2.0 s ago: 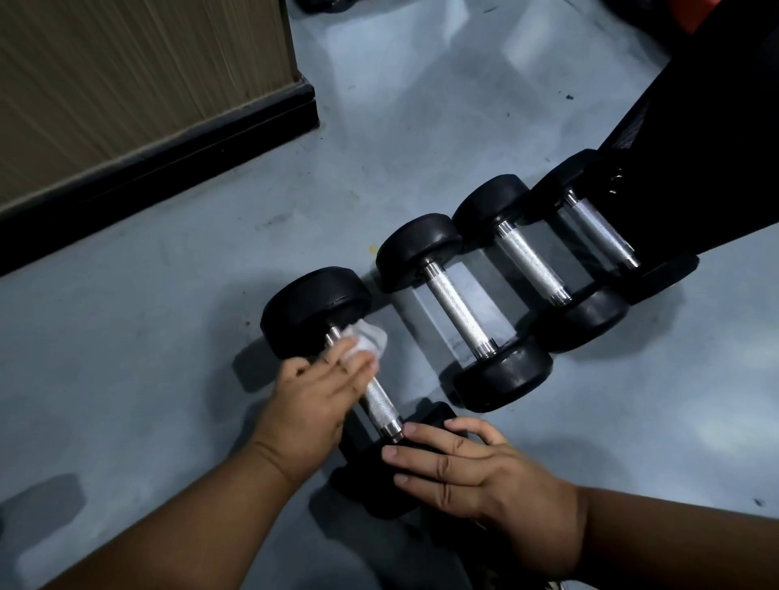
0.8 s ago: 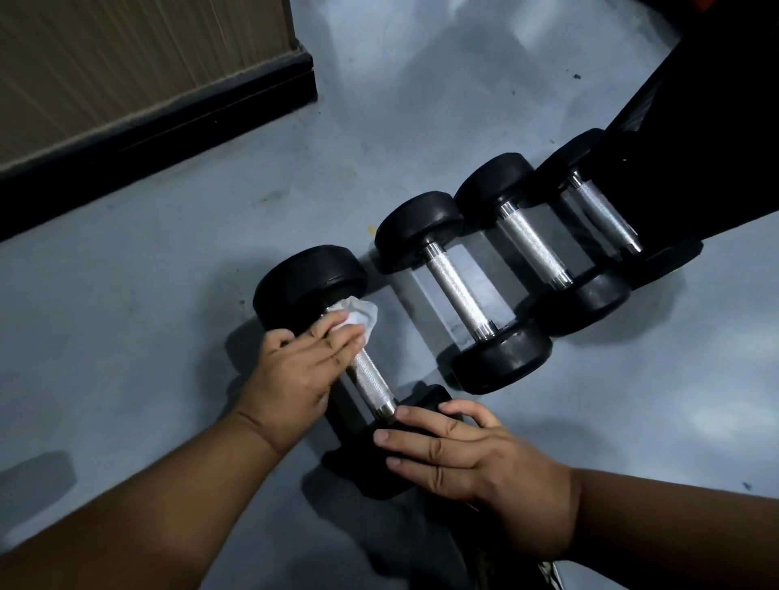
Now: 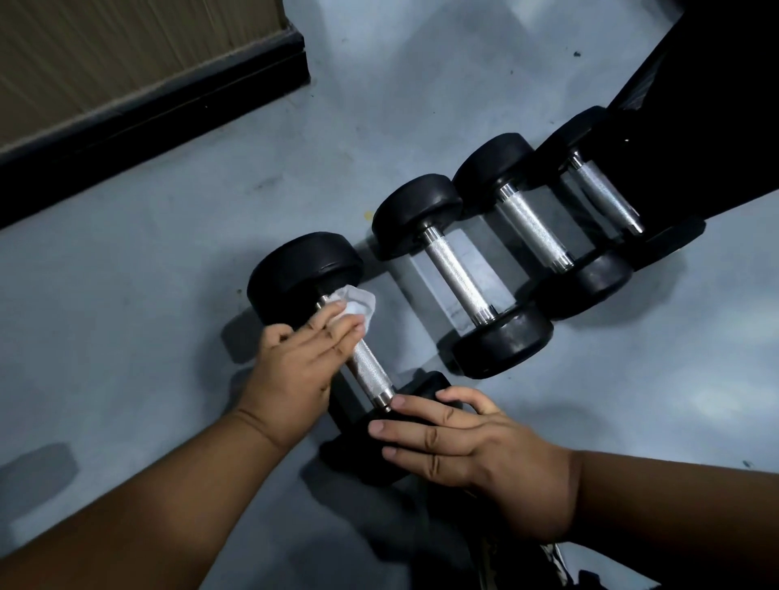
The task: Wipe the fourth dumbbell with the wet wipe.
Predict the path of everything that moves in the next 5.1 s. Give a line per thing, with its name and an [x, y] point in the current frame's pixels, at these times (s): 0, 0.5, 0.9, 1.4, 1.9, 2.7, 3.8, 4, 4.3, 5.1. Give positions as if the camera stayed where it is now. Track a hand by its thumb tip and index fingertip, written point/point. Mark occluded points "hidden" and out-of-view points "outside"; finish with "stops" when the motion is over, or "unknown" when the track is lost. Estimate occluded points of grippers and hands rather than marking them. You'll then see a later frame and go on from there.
white wet wipe: [352, 308] [384, 360] [383, 364] [375, 356] [349, 329] [329, 321] [330, 341] [361, 380] [323, 318] [363, 362]
black dumbbell with chrome handle: [354, 354] [350, 352] [349, 352] [344, 354] [340, 360] [334, 367] [328, 381] [326, 379] [322, 381] [311, 368]
left hand: [321, 360]/[365, 330] [353, 399]/[388, 379] [349, 396]/[385, 380] [346, 377]/[375, 366] [306, 366]/[352, 340] [298, 366]/[342, 339] [287, 395]/[341, 354] [320, 428]/[362, 394] [269, 403]/[330, 340] [306, 426]/[359, 392]
right hand: [431, 460]/[385, 438] [427, 465]/[378, 445] [428, 475]/[374, 448] [423, 482]/[366, 459] [436, 467]/[386, 425] [438, 480]/[369, 440] [436, 510]/[345, 466] [440, 513]/[345, 466] [445, 506]/[348, 465] [345, 487]/[335, 415]

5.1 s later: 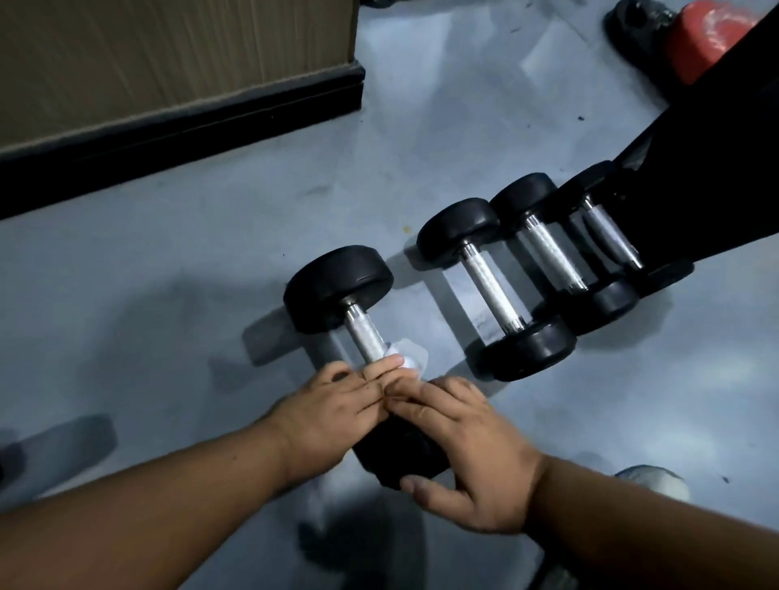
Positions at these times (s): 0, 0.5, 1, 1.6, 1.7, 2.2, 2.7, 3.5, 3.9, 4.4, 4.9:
white wet wipe: [407, 358] [394, 362] [374, 330] [398, 370] [396, 367] [365, 321] [369, 338] [358, 326] [354, 325] [352, 325] [384, 373]
black dumbbell with chrome handle: [374, 353] [368, 369] [379, 372] [378, 371] [377, 370] [375, 371] [371, 375] [362, 376] [358, 375] [360, 378] [363, 380]
left hand: [347, 415]/[402, 385] [359, 411]/[398, 378] [335, 382]/[373, 337] [372, 411]/[400, 387] [369, 403]/[396, 381] [335, 376]/[372, 337] [340, 401]/[379, 360] [328, 388]/[367, 341] [307, 371]/[355, 327] [323, 416]/[367, 363] [355, 436]/[386, 403]
right hand: [407, 462]/[391, 399] [382, 430]/[407, 430] [387, 439]/[407, 427] [383, 438]/[404, 427] [383, 438]/[404, 426] [382, 441]/[403, 431] [376, 443]/[393, 438] [365, 449]/[383, 447] [371, 440]/[387, 446] stops

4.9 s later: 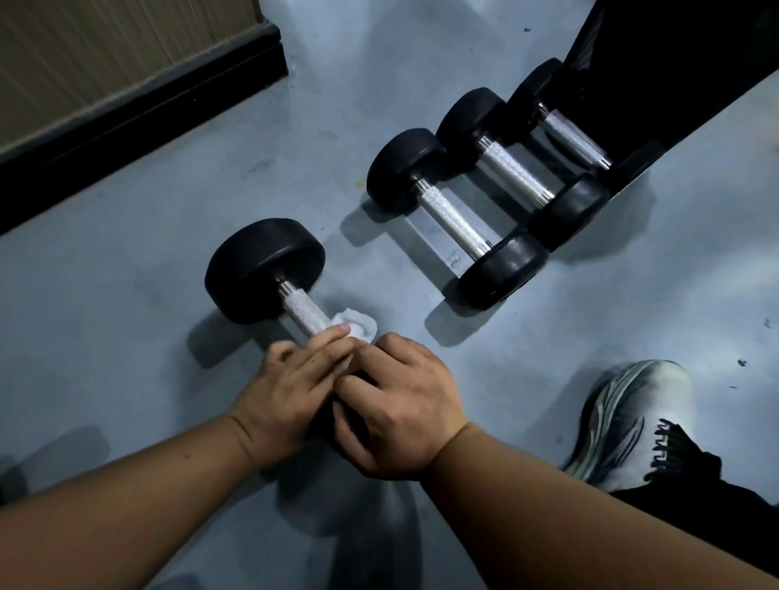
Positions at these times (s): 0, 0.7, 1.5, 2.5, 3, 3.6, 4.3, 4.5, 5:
white wet wipe: [354, 326] [327, 302] [347, 327] [299, 299] [316, 319] [303, 304] [336, 337] [305, 316] [329, 334]
black dumbbell with chrome handle: [321, 331] [322, 332] [317, 334] [308, 344] stops
left hand: [338, 394]/[362, 354] [326, 386]/[351, 339] [329, 396]/[357, 349] [279, 377]/[313, 317] [307, 397]/[333, 343] [283, 376]/[314, 320] [319, 392]/[341, 346] [312, 381]/[334, 331] [323, 403]/[351, 363]
right hand: [337, 388]/[357, 391] [347, 390]/[356, 392] [338, 394]/[352, 395] [312, 416]/[331, 416] stops

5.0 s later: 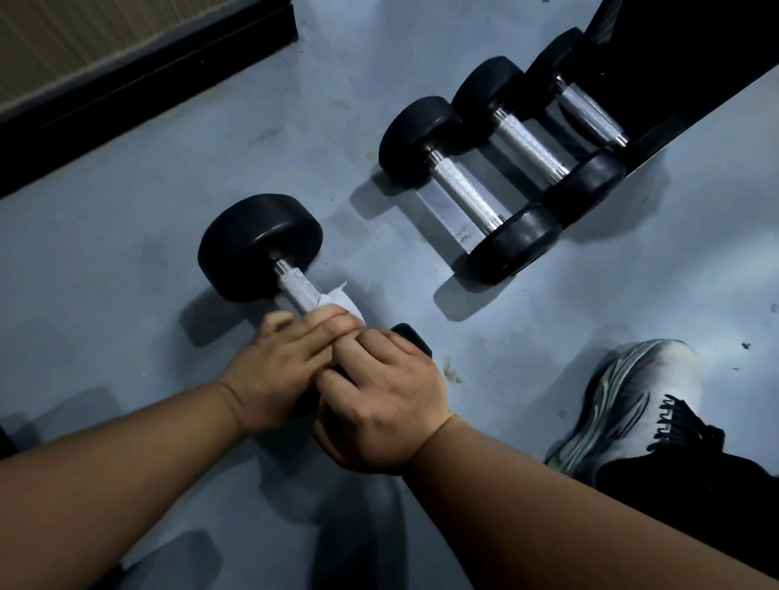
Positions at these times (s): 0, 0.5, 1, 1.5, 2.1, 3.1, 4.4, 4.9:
white wet wipe: [340, 303] [306, 276] [313, 282] [337, 305] [299, 269] [308, 290] [316, 326] [296, 314]
black dumbbell with chrome handle: [318, 310] [316, 311] [317, 309] [317, 309] [317, 311] [310, 314] [290, 328] [289, 329]
left hand: [333, 370]/[361, 332] [289, 352]/[321, 288] [318, 366]/[339, 304] [328, 364]/[352, 321] [308, 347]/[330, 292] [295, 345]/[321, 290] [313, 398]/[331, 345] [279, 352]/[306, 308]
right hand: [321, 381]/[339, 382] [320, 382]/[338, 383] [321, 381]/[338, 383] [322, 380]/[336, 380] [321, 384]/[334, 389] [312, 391]/[320, 393] [285, 412]/[304, 403] [289, 411]/[308, 408]

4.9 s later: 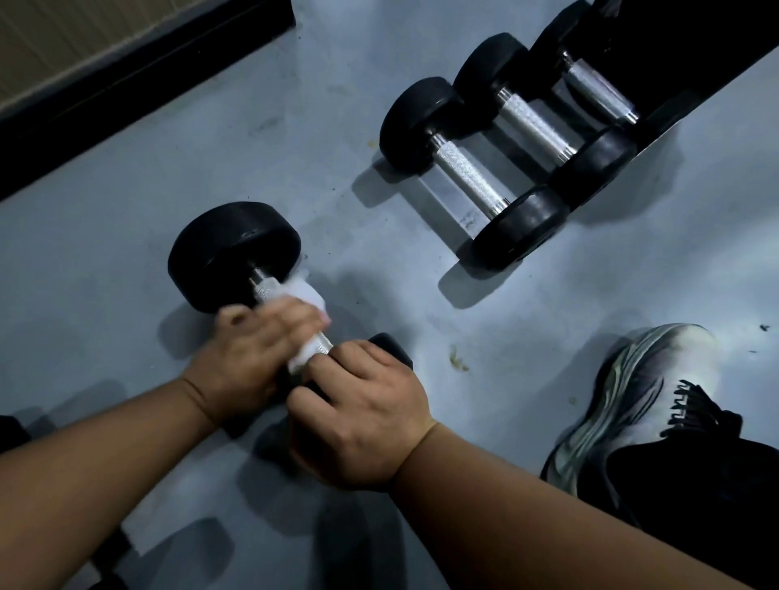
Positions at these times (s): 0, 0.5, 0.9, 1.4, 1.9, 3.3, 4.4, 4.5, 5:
white wet wipe: [299, 304] [278, 275] [291, 290] [321, 316] [281, 278] [317, 317] [321, 321] [302, 309] [272, 280]
left hand: [284, 343]/[310, 298] [287, 353]/[302, 293] [304, 364]/[318, 308] [311, 378]/[335, 338] [276, 338]/[302, 286] [309, 390]/[338, 343] [310, 393]/[335, 343] [288, 366]/[320, 318] [281, 361]/[302, 300]

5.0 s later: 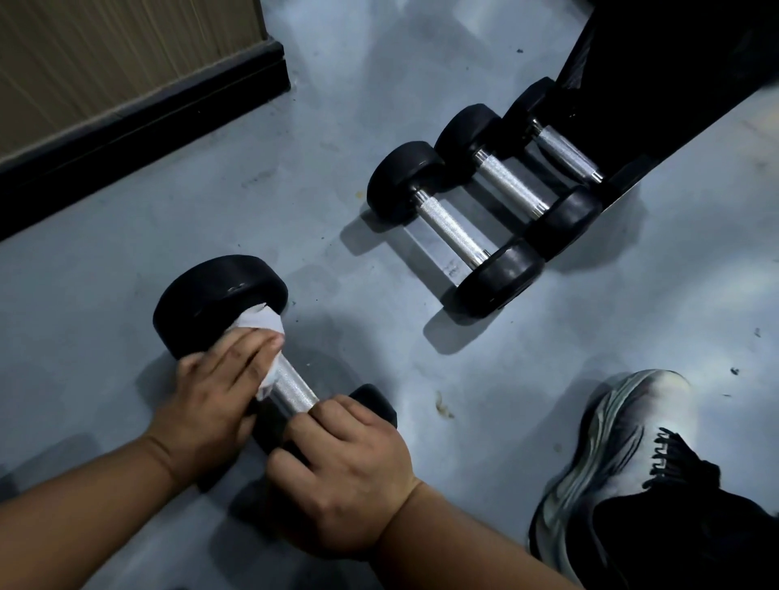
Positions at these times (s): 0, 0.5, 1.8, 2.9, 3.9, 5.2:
white wet wipe: [259, 328] [304, 368] [266, 332] [271, 336] [263, 330] [284, 355]
left hand: [265, 411]/[288, 348] [298, 443]/[325, 396] [278, 407]/[301, 356] [275, 408]/[299, 356] [248, 394]/[284, 341] [290, 422]/[318, 379]

